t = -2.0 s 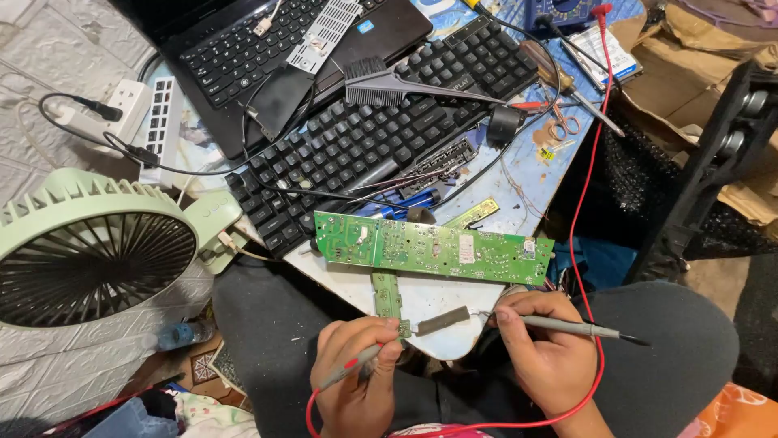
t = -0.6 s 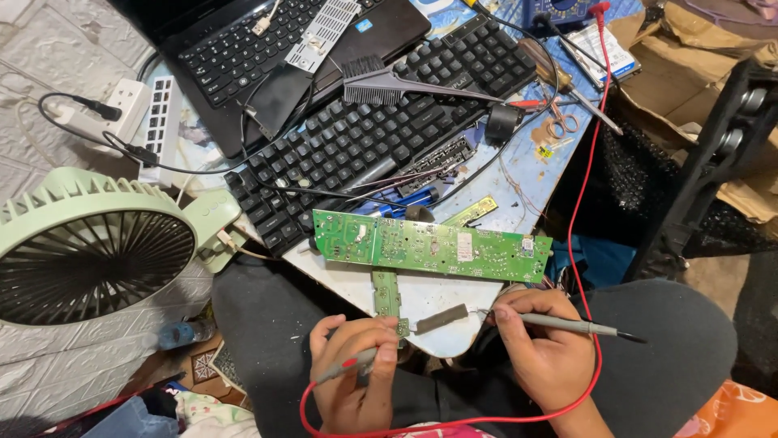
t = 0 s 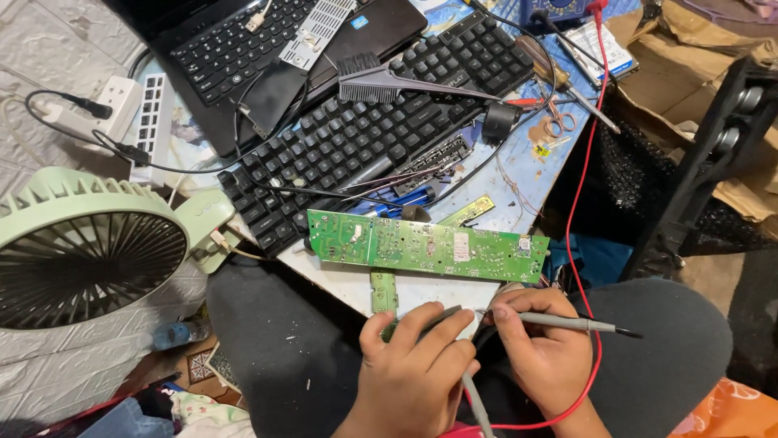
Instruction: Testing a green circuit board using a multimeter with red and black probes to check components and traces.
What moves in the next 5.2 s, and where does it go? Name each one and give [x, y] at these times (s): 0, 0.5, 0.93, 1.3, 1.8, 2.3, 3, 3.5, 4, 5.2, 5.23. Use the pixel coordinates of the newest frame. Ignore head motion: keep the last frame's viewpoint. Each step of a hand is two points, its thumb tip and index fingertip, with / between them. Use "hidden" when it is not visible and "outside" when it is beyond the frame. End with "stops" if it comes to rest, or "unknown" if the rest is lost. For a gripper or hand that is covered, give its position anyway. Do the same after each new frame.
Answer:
grey multimeter probe with red lead: [469, 392] [480, 390] [479, 391] [481, 391] [482, 391] [482, 392] [382, 410] [344, 363] stops
left hand: [474, 358]/[465, 353] [473, 352]/[469, 348] [472, 352]/[468, 352] [475, 353]/[469, 351] [474, 353]/[467, 350] [472, 353]/[468, 352] [420, 377]/[420, 357] [386, 347]/[388, 344] [389, 344]/[392, 339] stops

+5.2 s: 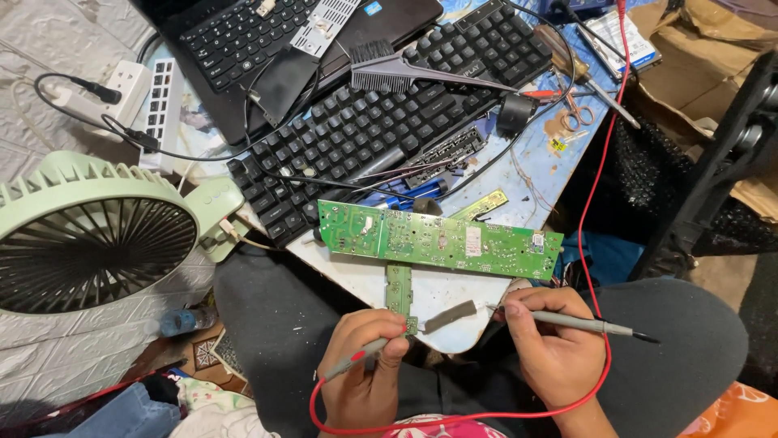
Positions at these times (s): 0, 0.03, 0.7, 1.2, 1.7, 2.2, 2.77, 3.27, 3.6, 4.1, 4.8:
grey multimeter probe with red lead: [359, 355] [358, 355] [359, 356] [353, 362] [452, 395] [537, 424] [592, 386] [611, 396] [484, 394] [521, 379] [544, 372]
grey multimeter probe with black lead: [569, 321] [569, 321] [569, 321] [568, 320] [588, 324] [587, 387] [617, 383] [619, 389] [546, 358] [515, 348] [544, 356]
small green and brown button circuit board: [399, 294] [399, 294] [399, 294] [406, 296] [403, 303] [403, 303] [403, 303] [413, 353] [420, 397] [430, 364] [410, 401]
short dark flat ribbon cable: [450, 316] [450, 316] [450, 316] [450, 316] [450, 316] [450, 316] [450, 316] [463, 341] [455, 369] [458, 362] [449, 371]
left hand: [398, 337]/[402, 329] [398, 337]/[401, 329] [396, 342]/[402, 334] [385, 348]/[402, 339] [400, 385]/[422, 383] [513, 435]/[527, 418] [403, 364]/[413, 340] [396, 358]/[403, 326] [421, 368]/[434, 322] [440, 368]/[451, 317] [407, 357]/[431, 322]
right hand: [512, 303]/[519, 312] [512, 302]/[519, 312] [511, 303]/[517, 310] [512, 303]/[515, 312] [570, 305]/[563, 321] [585, 388]/[533, 403] [556, 391]/[549, 391] [548, 371]/[555, 354] [519, 400]/[464, 338] [466, 375]/[467, 375] [490, 378]/[493, 392]

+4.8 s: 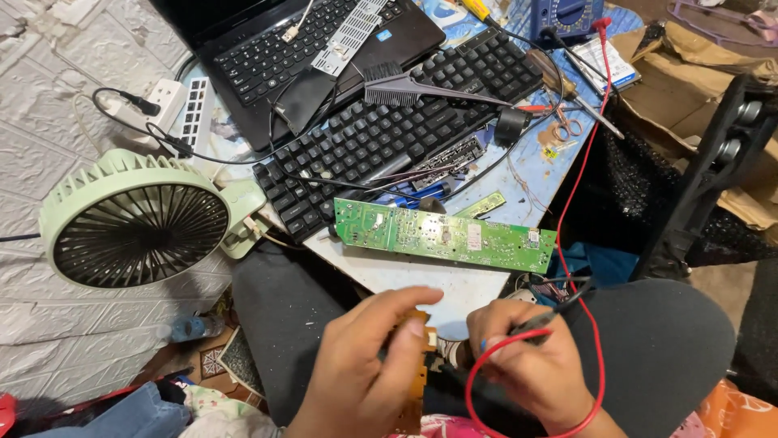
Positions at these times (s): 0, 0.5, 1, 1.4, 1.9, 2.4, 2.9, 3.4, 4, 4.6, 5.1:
grey multimeter probe with red lead: [535, 337] [536, 388] [519, 328] [518, 334] [521, 333] [537, 360] [555, 390] [565, 393] [563, 383] [555, 386] [551, 346]
grey multimeter probe with black lead: [535, 324] [548, 381] [549, 424] [555, 429] [555, 430] [556, 414] [577, 377] [592, 374] [587, 365] [582, 385] [565, 331]
small green and brown button circuit board: [416, 365] [425, 363] [447, 391] hidden hidden hidden hidden [437, 362] [438, 358] [442, 364] [422, 336]
short dark flat ribbon cable: [451, 349] [473, 349] [489, 382] [493, 385] [497, 388] [492, 389] [490, 385] [502, 384] [506, 381] [483, 356] [476, 340]
left hand: [413, 324]/[435, 295] [457, 358]/[464, 336] [484, 390]/[487, 369] [486, 389]/[491, 373] [494, 390]/[496, 378] [489, 395]/[485, 378] [489, 383]/[486, 373] [495, 377]/[493, 372] [501, 375]/[499, 366] [477, 365]/[480, 350] [427, 284]/[448, 267]
right hand: [487, 341]/[490, 360] [485, 349]/[474, 329] [494, 382]/[502, 363] [496, 385]/[505, 376] [500, 391]/[510, 378] [485, 394]/[502, 379] [506, 382]/[520, 355] [519, 385]/[529, 342] [520, 376]/[528, 334] [497, 361]/[528, 331] [493, 326]/[519, 291]

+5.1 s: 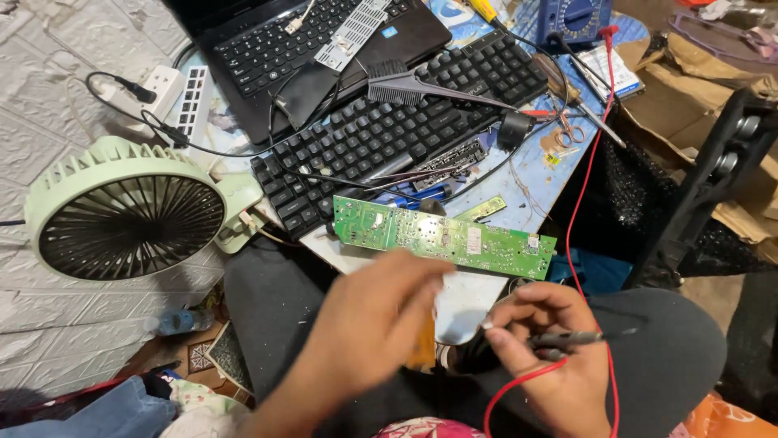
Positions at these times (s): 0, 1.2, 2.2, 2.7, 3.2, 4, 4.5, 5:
grey multimeter probe with red lead: [551, 354] [522, 330] [536, 353] [541, 347] [520, 353] [512, 370] [519, 331] [522, 343]
grey multimeter probe with black lead: [565, 339] [526, 315] [536, 313] [554, 324] [542, 304] [524, 313] [522, 305] [545, 303]
small green and brown button circuit board: [423, 341] [430, 185] stops
short dark flat ribbon cable: [474, 344] [458, 314] [481, 322] [486, 325] [467, 334] [470, 373] [449, 315] [424, 294]
left hand: [431, 288]/[452, 271] [449, 310]/[444, 315] [444, 335]/[450, 344] [458, 342]/[454, 337] [442, 330]/[436, 337] [456, 354]/[449, 350] [422, 318]/[424, 318] [414, 297]/[400, 283]
right hand: [493, 331]/[520, 297] [468, 319]/[490, 284] [489, 336]/[492, 296] [484, 334]/[506, 308] [498, 325]/[503, 321] [488, 346]/[487, 304] [477, 310]/[490, 299] [507, 299]/[506, 294]

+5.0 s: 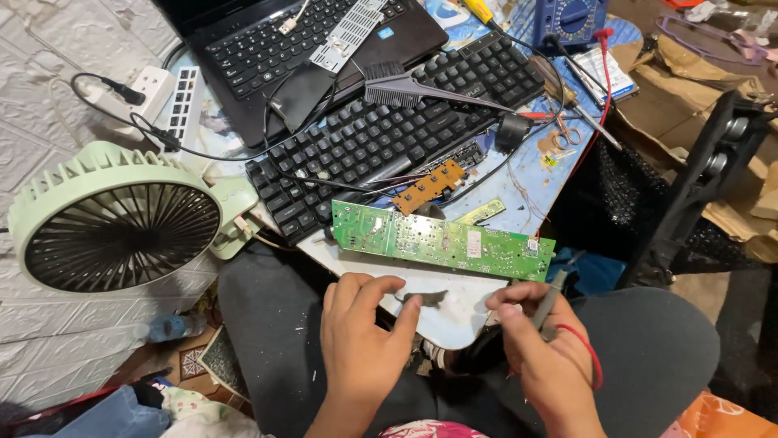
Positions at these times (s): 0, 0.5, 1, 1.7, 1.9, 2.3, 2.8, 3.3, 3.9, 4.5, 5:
grey multimeter probe with red lead: [524, 345] [527, 359] [503, 392] [451, 398] [456, 382] [458, 375] [457, 372] [457, 371] [457, 373] [432, 391] [363, 357]
grey multimeter probe with black lead: [546, 304] [578, 317] [553, 325] [562, 322] [556, 315] [552, 310] [544, 312] stops
short dark flat ribbon cable: [425, 297] [428, 299] [428, 299] [427, 297] [430, 296] [441, 295] stops
left hand: [415, 300]/[400, 287] [509, 393]/[485, 353] [473, 372]/[482, 366] [440, 351]/[460, 321] [439, 344]/[459, 310] [449, 341]/[467, 316] [449, 337]/[467, 314] [450, 338]/[466, 312] [448, 337]/[466, 314] [445, 351]/[457, 334] [397, 347]/[404, 324]
right hand: [508, 301]/[507, 296] [572, 309]/[547, 311] [527, 414]/[529, 297] [516, 312]/[531, 313] [511, 307]/[511, 295] [506, 299]/[501, 296] [496, 298]/[491, 298] stops

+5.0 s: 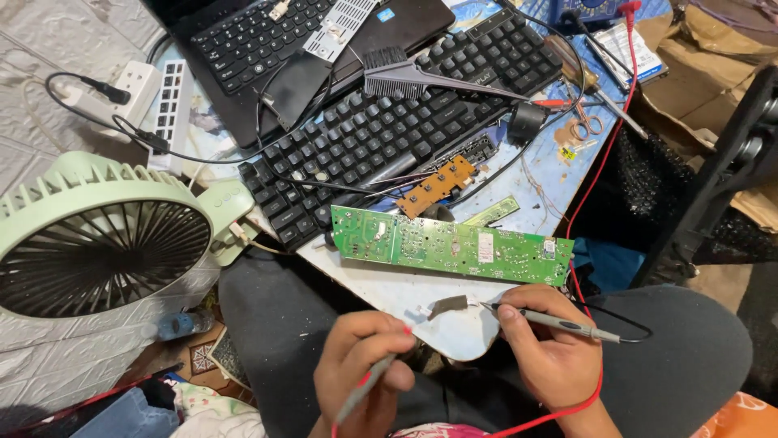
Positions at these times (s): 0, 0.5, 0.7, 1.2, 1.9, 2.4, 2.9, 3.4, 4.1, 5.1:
grey multimeter probe with red lead: [367, 381] [383, 382] [390, 388] [418, 382] [401, 373] [374, 374] [348, 344] [355, 351] [365, 354] [377, 365]
grey multimeter probe with black lead: [557, 322] [559, 325] [560, 325] [559, 325] [572, 328] [454, 354] [447, 352] [447, 353] [447, 353] [488, 355]
short dark flat ribbon cable: [449, 304] [449, 304] [449, 304] [445, 302] [430, 299] [421, 303] [419, 298] [419, 296] [418, 297] [432, 301]
left hand: [404, 372]/[411, 340] [425, 361]/[410, 353] [415, 389]/[411, 371] [443, 372]/[433, 356] [423, 351]/[419, 335] [400, 351]/[400, 328] [373, 327]/[381, 318] [383, 326]/[386, 318] [391, 324]/[390, 316] [397, 332]/[397, 325]
right hand: [506, 308]/[502, 304] [508, 308]/[504, 305] [508, 307]/[503, 306] [507, 308]/[502, 305] [525, 304]/[521, 299] [437, 337]/[429, 340] [419, 341]/[423, 340] [420, 338]/[423, 340] [419, 340]/[425, 340] [457, 341]/[463, 328]

